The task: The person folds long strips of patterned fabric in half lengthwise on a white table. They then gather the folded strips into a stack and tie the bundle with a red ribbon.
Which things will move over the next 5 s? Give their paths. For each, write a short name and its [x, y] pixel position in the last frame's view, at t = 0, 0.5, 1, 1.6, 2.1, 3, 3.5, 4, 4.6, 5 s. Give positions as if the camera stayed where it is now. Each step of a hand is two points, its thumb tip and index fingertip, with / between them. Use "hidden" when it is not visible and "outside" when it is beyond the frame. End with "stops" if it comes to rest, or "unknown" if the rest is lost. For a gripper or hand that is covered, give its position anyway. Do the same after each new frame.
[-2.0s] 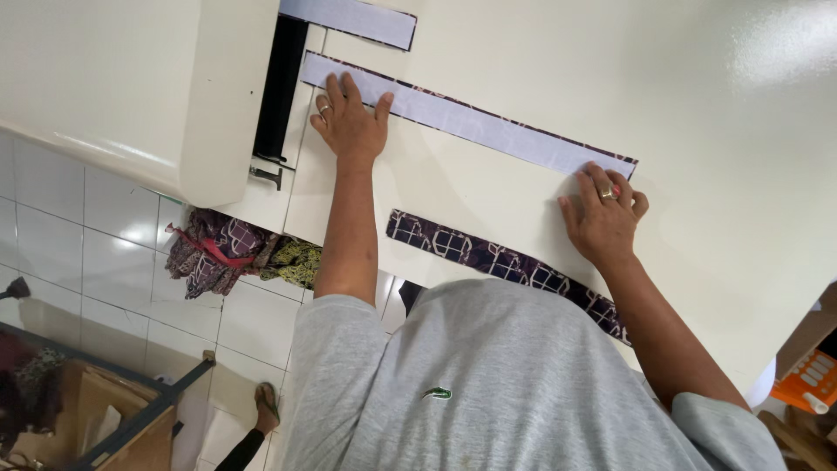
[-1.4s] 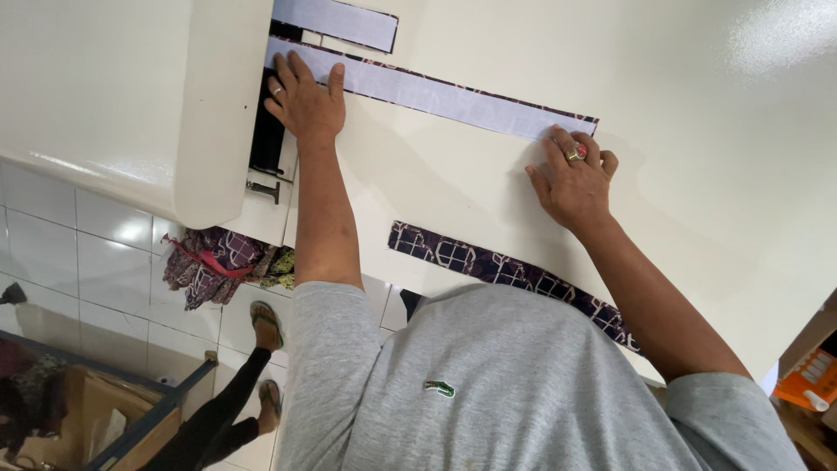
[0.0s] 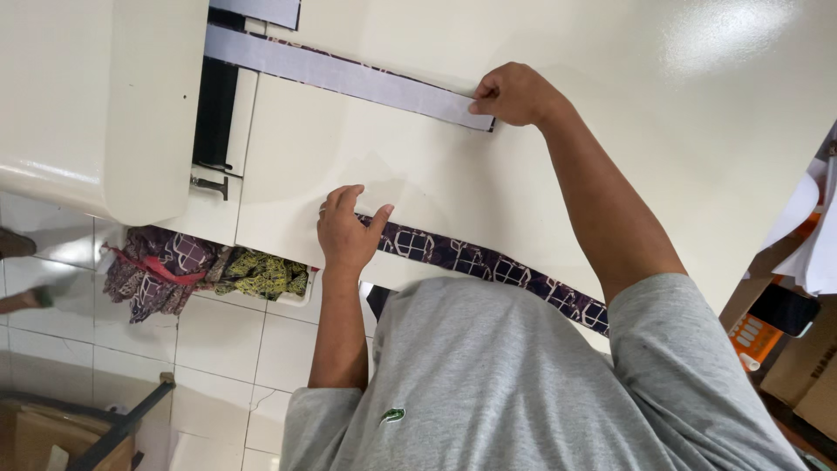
patterned fabric strip with white interfacing: [337, 75] [319, 74] [282, 35] stops
purple patterned fabric strip: [497, 267] [497, 267] [499, 261] [508, 260] [470, 243] [504, 189] [504, 189] [504, 189] [504, 189] [499, 181]
white interfacing strip: hidden hidden hidden hidden hidden hidden hidden hidden [512, 266] [500, 205]
left hand: [390, 210]/[361, 191] [391, 212]/[363, 192] [372, 227]/[354, 225] [365, 213]/[363, 212] [346, 180]/[353, 195] [372, 165]/[344, 142] [383, 177]/[361, 156] [464, 198]/[444, 159] [382, 255]/[369, 241] [371, 178]/[363, 175]
right hand: [474, 110]/[482, 102] [463, 107]/[480, 84] [526, 255]/[538, 240] [514, 259]/[523, 237] [503, 269]/[503, 263] [782, 249]/[760, 255] [738, 258]/[753, 256] [758, 246]/[775, 224] [632, 297]/[637, 291] [629, 252]/[640, 252]

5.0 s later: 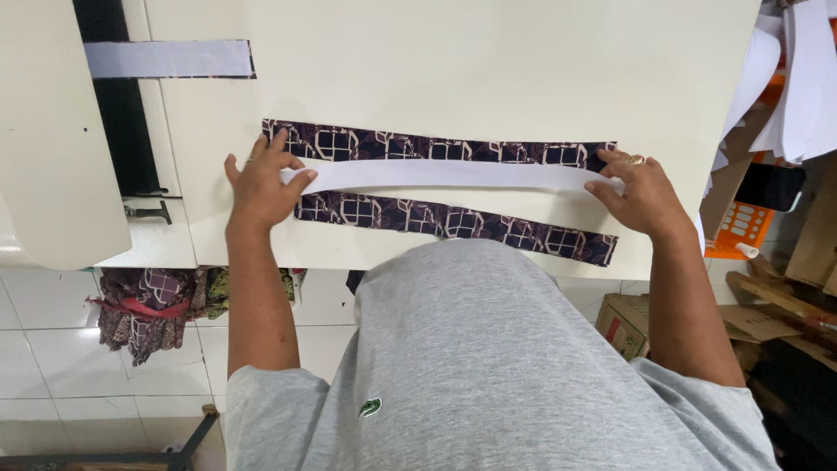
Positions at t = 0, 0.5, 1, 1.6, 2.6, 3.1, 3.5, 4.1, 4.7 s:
purple patterned fabric strip: [438, 149] [432, 135] [432, 135] [432, 135] [431, 131] [420, 136] [345, 142] [251, 130] [220, 109]
white interfacing strip: [447, 173] [457, 156] [432, 135] [431, 136] [433, 127] [420, 134] [338, 143] [246, 130] [220, 109]
left hand: [310, 180]/[302, 179] [299, 163]/[280, 168] [276, 133]/[258, 127] [262, 133]/[249, 137] [323, 139]/[269, 126] [322, 139]/[261, 128] [268, 132]/[206, 130] [170, 111]/[108, 126] [264, 151]/[207, 140]
right hand: [591, 187]/[603, 183] [614, 164]/[625, 161] [594, 136]/[613, 126] [596, 135]/[619, 128] [581, 163]/[584, 151] [575, 150]/[569, 140] [502, 163]/[501, 143] [417, 157]/[416, 126] [475, 222]/[486, 202]

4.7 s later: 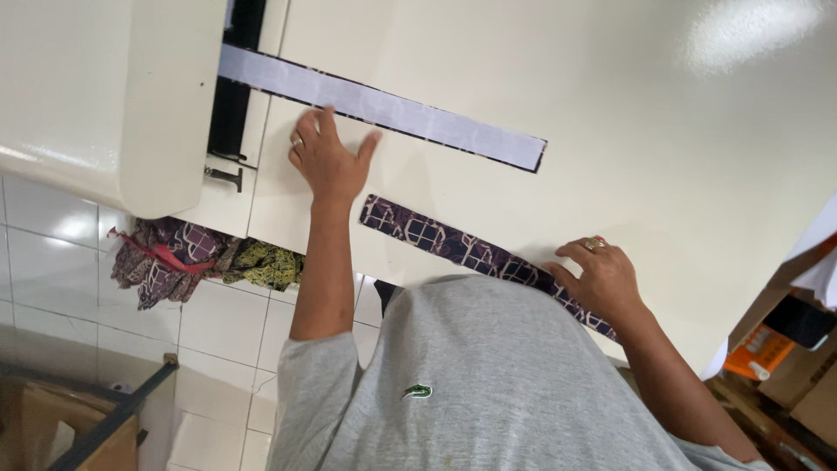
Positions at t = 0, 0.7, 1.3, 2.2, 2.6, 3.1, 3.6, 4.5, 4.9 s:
purple patterned fabric strip: [500, 263] [483, 235] [495, 236] [572, 124] [589, 115] [622, 123] stops
white interfacing strip: hidden hidden hidden hidden hidden hidden [823, 307] [560, 188] [584, 129]
left hand: [375, 141]/[326, 115] [378, 192]/[372, 193] [367, 191]/[364, 196] [421, 81]/[394, 47] [460, 106]/[428, 65] [458, 142]/[429, 106] [475, 162]/[448, 123] [401, 138]/[393, 127] [420, 66]/[412, 61]
right hand: [547, 265]/[561, 250] [591, 285]/[593, 280] [609, 273]/[606, 264] [699, 173]/[727, 154] [677, 190]/[720, 168] [760, 276]/[762, 280] outside [717, 241]/[720, 238] [728, 184]/[741, 183]

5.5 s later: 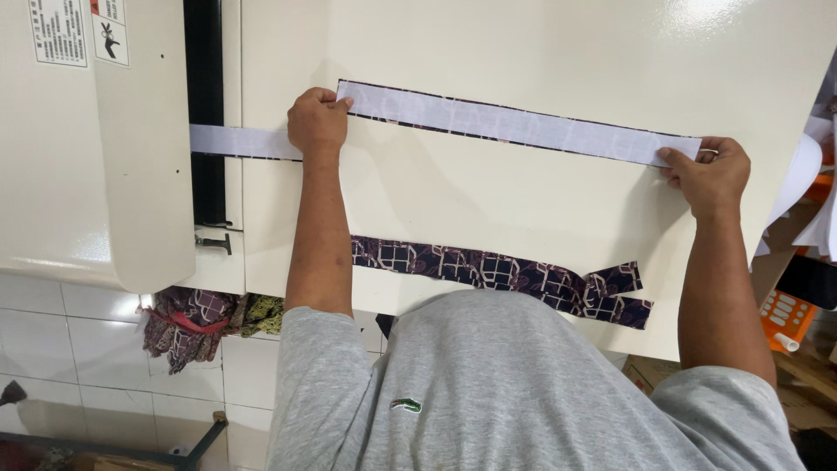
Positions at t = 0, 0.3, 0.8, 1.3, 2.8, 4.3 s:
purple patterned fabric strip: [518, 126] [518, 126] [512, 106] [430, 104] [231, 65] [231, 65]
white interfacing strip: [518, 127] [517, 123] [518, 105] [427, 105] [231, 65] [231, 65]
purple patterned fabric strip: [490, 271] [490, 271] [490, 271] [490, 271] [490, 271] [439, 168]
left hand: [346, 103]/[333, 103] [343, 101]/[338, 96] [392, 107]/[345, 87] [346, 89]/[283, 81] [321, 187]/[283, 168] [321, 162]/[285, 144]
right hand: [667, 148]/[693, 143] [661, 154]/[699, 141] [622, 174]/[655, 147] [568, 163]/[593, 131] [511, 260]/[533, 243] [589, 194]/[618, 172]

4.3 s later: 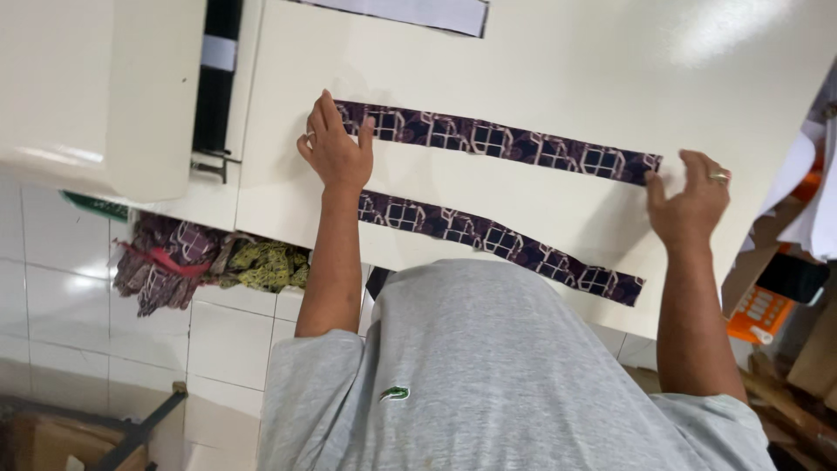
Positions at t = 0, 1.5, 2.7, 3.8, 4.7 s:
purple patterned fabric strip: [494, 139] [500, 127] [500, 127] [494, 105] [335, 63]
white interfacing strip: hidden [772, 134] [516, 106] [522, 80] [314, 52]
left hand: [371, 122]/[334, 99] [529, 213]/[517, 130] [332, 97]/[319, 100] [402, 117]/[363, 88] [299, 54]/[236, 46]
right hand: [644, 178]/[676, 157] [712, 213]/[709, 198] [653, 153]/[652, 158] [601, 179]/[618, 156] [517, 143]/[524, 115]

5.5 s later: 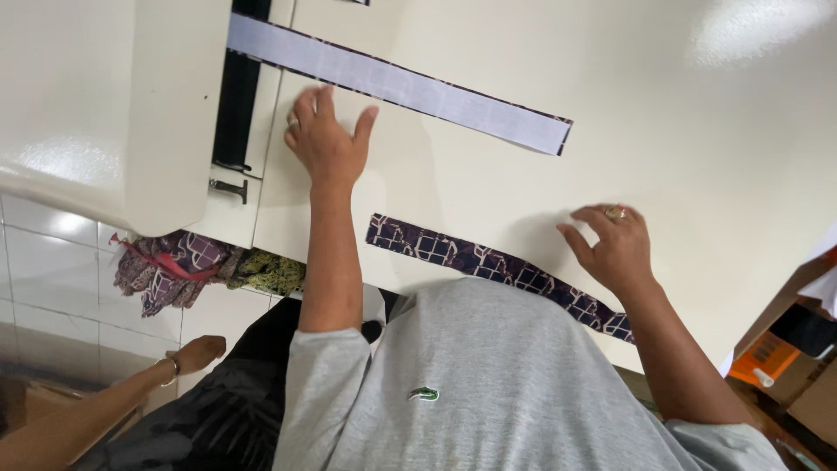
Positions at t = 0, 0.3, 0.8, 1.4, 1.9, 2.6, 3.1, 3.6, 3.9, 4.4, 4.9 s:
purple patterned fabric strip: [507, 270] [512, 271] [487, 238] [500, 241] [555, 174] stops
white interfacing strip: hidden hidden hidden hidden hidden hidden hidden [756, 342] [681, 219] [499, 229] [540, 180]
purple patterned fabric strip: hidden hidden hidden hidden [510, 249] [506, 249] [497, 243] [493, 243] [517, 256] stops
left hand: [374, 114]/[329, 93] [400, 229]/[368, 200] [381, 203]/[376, 196] [374, 181]/[373, 196] [397, 125]/[372, 110] [383, 205]/[372, 198] [370, 191]/[363, 207] [382, 186]/[347, 159] [569, 296]/[565, 222] [377, 214]/[370, 203] [389, 129]/[380, 116]
right hand: [559, 230]/[577, 216] [566, 309]/[586, 288] [586, 288]/[587, 282] [620, 282]/[618, 282] [706, 230]/[729, 222] [735, 286]/[746, 291] [750, 289]/[747, 295] outside/[834, 303] [667, 309]/[660, 301] [648, 271]/[646, 262] [696, 217]/[694, 222]

